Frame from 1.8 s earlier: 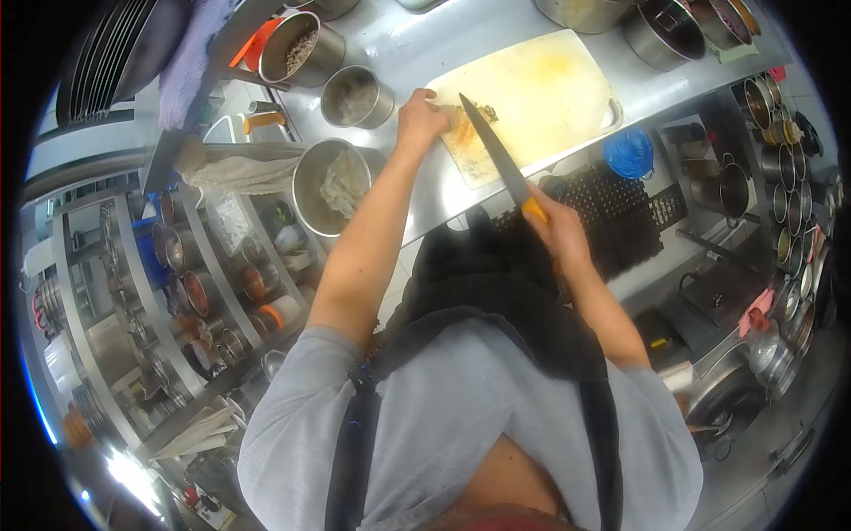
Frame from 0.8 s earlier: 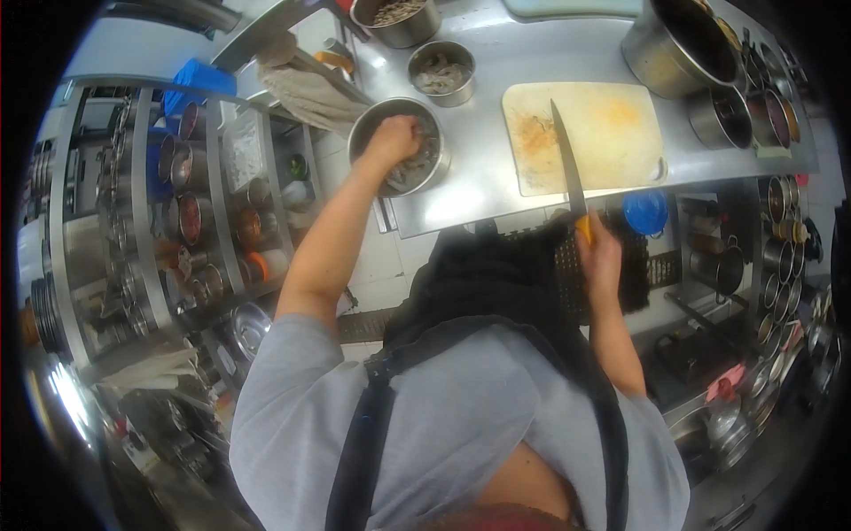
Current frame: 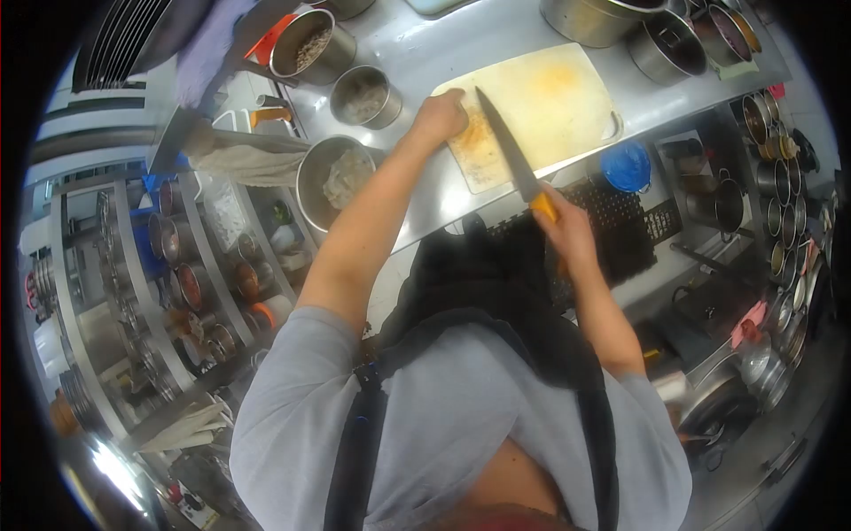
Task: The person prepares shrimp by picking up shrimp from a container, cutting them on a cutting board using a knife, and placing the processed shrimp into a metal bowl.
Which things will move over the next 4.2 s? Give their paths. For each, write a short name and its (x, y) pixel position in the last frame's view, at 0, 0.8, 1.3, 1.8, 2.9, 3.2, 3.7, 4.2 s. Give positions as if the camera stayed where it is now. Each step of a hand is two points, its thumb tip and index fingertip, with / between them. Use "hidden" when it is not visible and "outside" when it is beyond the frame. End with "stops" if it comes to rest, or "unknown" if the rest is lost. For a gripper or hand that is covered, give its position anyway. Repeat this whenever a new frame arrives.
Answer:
large knife with orange handle: (521, 169) (507, 188) (511, 175) (517, 173) (505, 181) (512, 167) (512, 175) (506, 183)
raw gray shrimp: hidden hidden hidden hidden (340, 162) (397, 99) (464, 110) (463, 111)
left hand: (457, 107)/(461, 102) (460, 125)/(462, 115) (462, 124)/(459, 118) (453, 113)/(447, 102) (334, 160)/(333, 154) (409, 105)/(403, 97) (459, 122)/(461, 116) (464, 123)/(461, 113)
right hand: (539, 211)/(546, 181) (520, 220)/(523, 192) (522, 214)/(529, 182) (533, 215)/(538, 184) (527, 223)/(531, 191) (530, 208)/(531, 175) (523, 208)/(530, 178) (517, 218)/(521, 190)

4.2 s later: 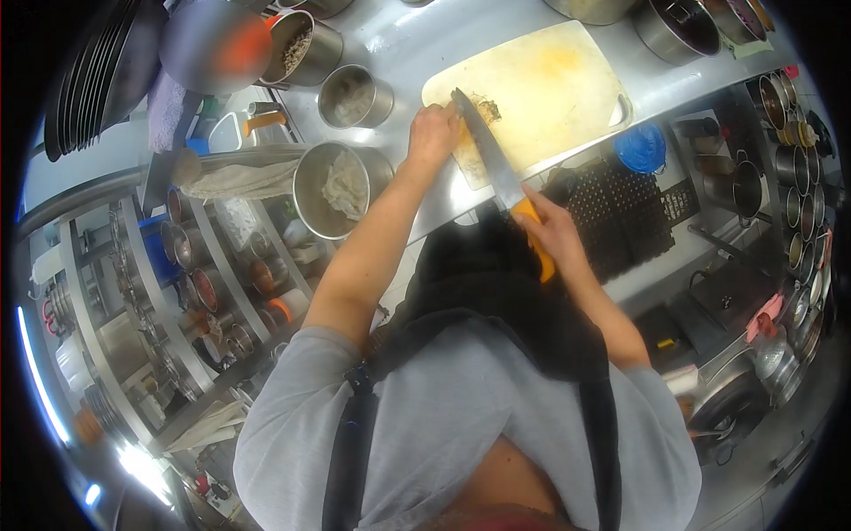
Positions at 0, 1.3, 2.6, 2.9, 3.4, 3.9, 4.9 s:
large knife with orange handle: (504, 179) (507, 184) (517, 170) (512, 168) (519, 176) (528, 150) (503, 174)
raw gray shrimp: hidden hidden hidden hidden (347, 166) (430, 120) (457, 106)
left hand: (458, 116)/(455, 106) (461, 108)/(443, 92) (316, 147)/(317, 141) (347, 178)/(344, 168) (342, 172)/(338, 165) (432, 126)/(434, 111) (457, 120)/(458, 106)
right hand: (516, 217)/(521, 185) (521, 224)/(526, 191) (541, 221)/(543, 203) (542, 218)/(543, 196) (544, 215)/(545, 195) (545, 193)/(551, 177) (515, 211)/(519, 177)

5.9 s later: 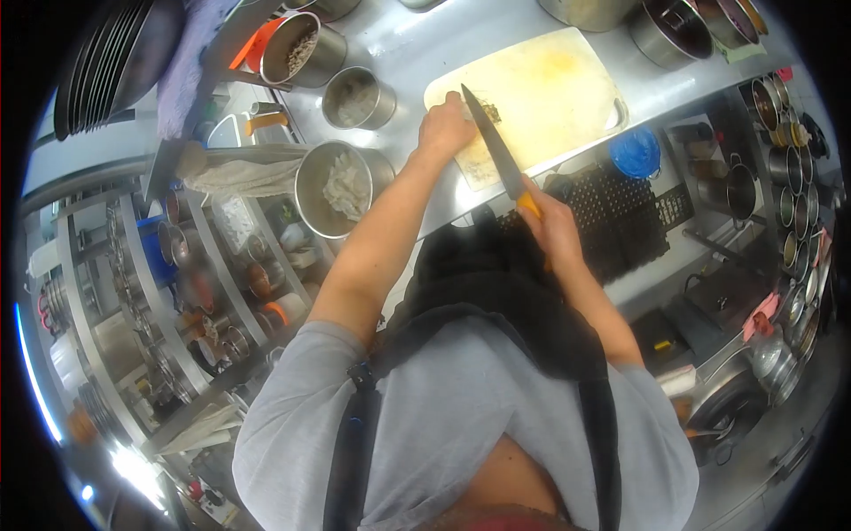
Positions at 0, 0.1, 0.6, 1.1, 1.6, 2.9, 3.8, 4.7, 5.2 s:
large knife with orange handle: (508, 170) (511, 169) (505, 167) (511, 155) (522, 144) (505, 180) (522, 176) stops
raw gray shrimp: hidden hidden hidden hidden (353, 144) (452, 122) (416, 107) hidden hidden
left hand: (467, 122)/(454, 102) (454, 118)/(444, 102) (328, 148)/(328, 139) (365, 180)/(366, 170) (359, 148)/(358, 141) (460, 131)/(455, 127) (422, 108)/(409, 95) (342, 198)/(346, 190) (340, 191)/(338, 186)
right hand: (522, 209)/(524, 176) (526, 207)/(529, 174) (525, 212)/(528, 176) (535, 201)/(540, 173) (549, 184)/(547, 157) (521, 217)/(521, 183) (545, 218)/(543, 182) (558, 216)/(555, 192) (552, 212)/(553, 191)

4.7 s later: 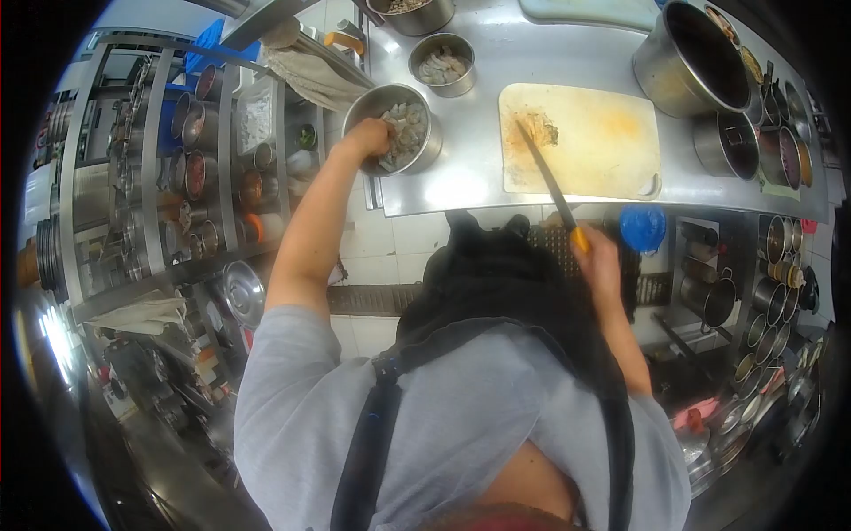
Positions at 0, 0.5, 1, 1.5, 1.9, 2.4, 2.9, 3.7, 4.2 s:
large knife with orange handle: (557, 198) (563, 193) (569, 188) (556, 192) (552, 204) (556, 198) (563, 196) (578, 185) (558, 188)
raw gray shrimp: hidden (387, 128) (502, 128) (523, 124) (523, 126) (523, 130) (517, 110) hidden hidden
left hand: (384, 143)/(391, 138) (387, 136)/(386, 130) (498, 133)/(504, 121) (521, 134)/(523, 128) (521, 136)/(521, 128) (520, 134)/(518, 129) (517, 119)/(508, 101) (396, 133)/(397, 130) (395, 139)/(397, 135)
right hand: (574, 245)/(580, 224) (573, 238)/(579, 222) (574, 229)/(583, 210) (558, 227)/(568, 198) (556, 240)/(565, 211) (557, 234)/(570, 206) (566, 237)/(577, 207) (587, 233)/(594, 218) (576, 237)/(581, 214)

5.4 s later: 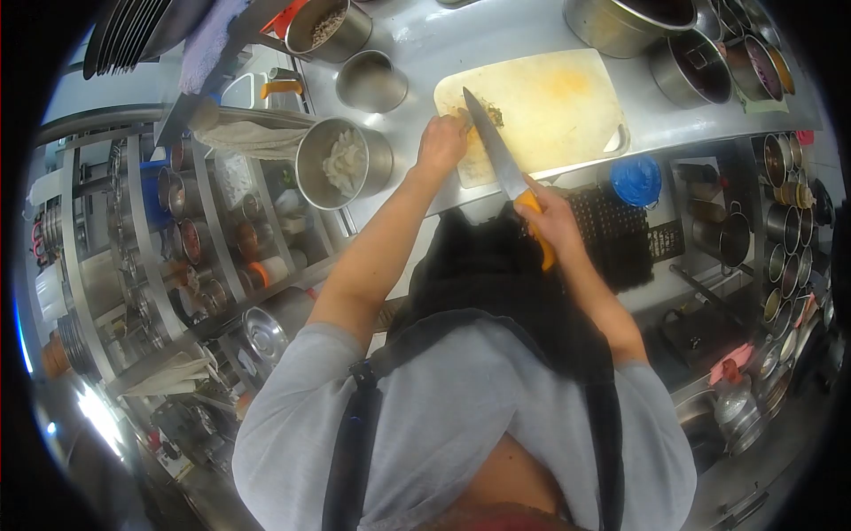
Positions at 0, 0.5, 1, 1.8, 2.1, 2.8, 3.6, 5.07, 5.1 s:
left hand: (461, 129)/(464, 125) (466, 127)/(465, 124) (472, 116)/(465, 106) (460, 126)/(452, 121) (455, 125)/(451, 121) (451, 115)/(451, 110) (339, 154)/(343, 147) (452, 114)/(445, 104) (455, 115)/(448, 104)
right hand: (518, 209)/(522, 178) (511, 217)/(516, 186) (527, 219)/(531, 184) (535, 222)/(540, 189) (537, 225)/(541, 190) (536, 213)/(533, 179) (531, 220)/(530, 197) (533, 210)/(539, 188) (533, 211)/(539, 187)

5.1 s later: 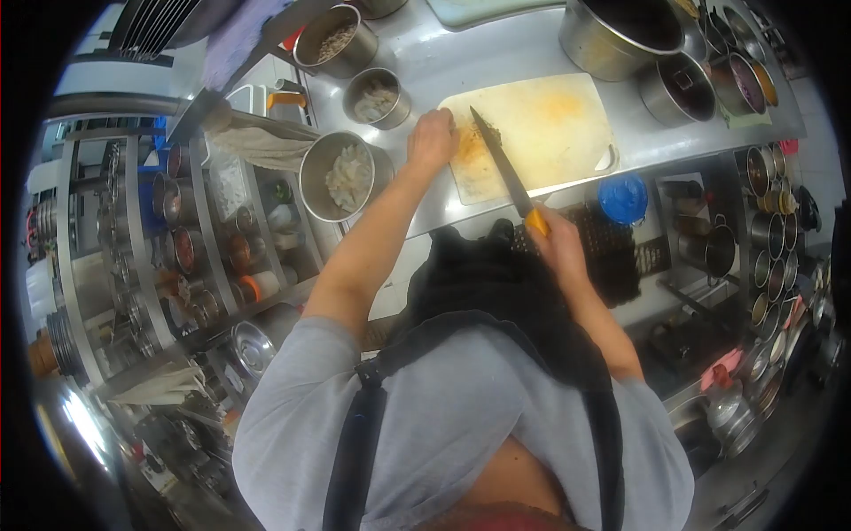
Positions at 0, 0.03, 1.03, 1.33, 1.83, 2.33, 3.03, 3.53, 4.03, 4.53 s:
large knife with orange handle: (515, 187) (513, 188) (499, 203) (498, 196) (513, 198) (514, 197) (516, 191) (525, 184) (510, 195) (510, 214)
raw gray shrimp: hidden hidden hidden hidden hidden hidden (346, 161) (463, 128) (469, 135) (472, 141)
left hand: (455, 133)/(448, 124) (457, 134)/(451, 123) (459, 143)/(459, 136) (459, 140)/(458, 142) (466, 134)/(457, 121) (344, 102)/(344, 96) (344, 170)/(337, 167) (465, 141)/(457, 127) (474, 150)/(473, 143) (474, 154)/(471, 148)
right hand: (531, 225)/(536, 204) (531, 225)/(536, 203) (512, 240)/(515, 209) (509, 233)/(513, 203) (526, 236)/(530, 206) (531, 236)/(534, 204) (533, 233)/(535, 201) (541, 223)/(545, 193) (521, 229)/(526, 200) (522, 252)/(525, 223)

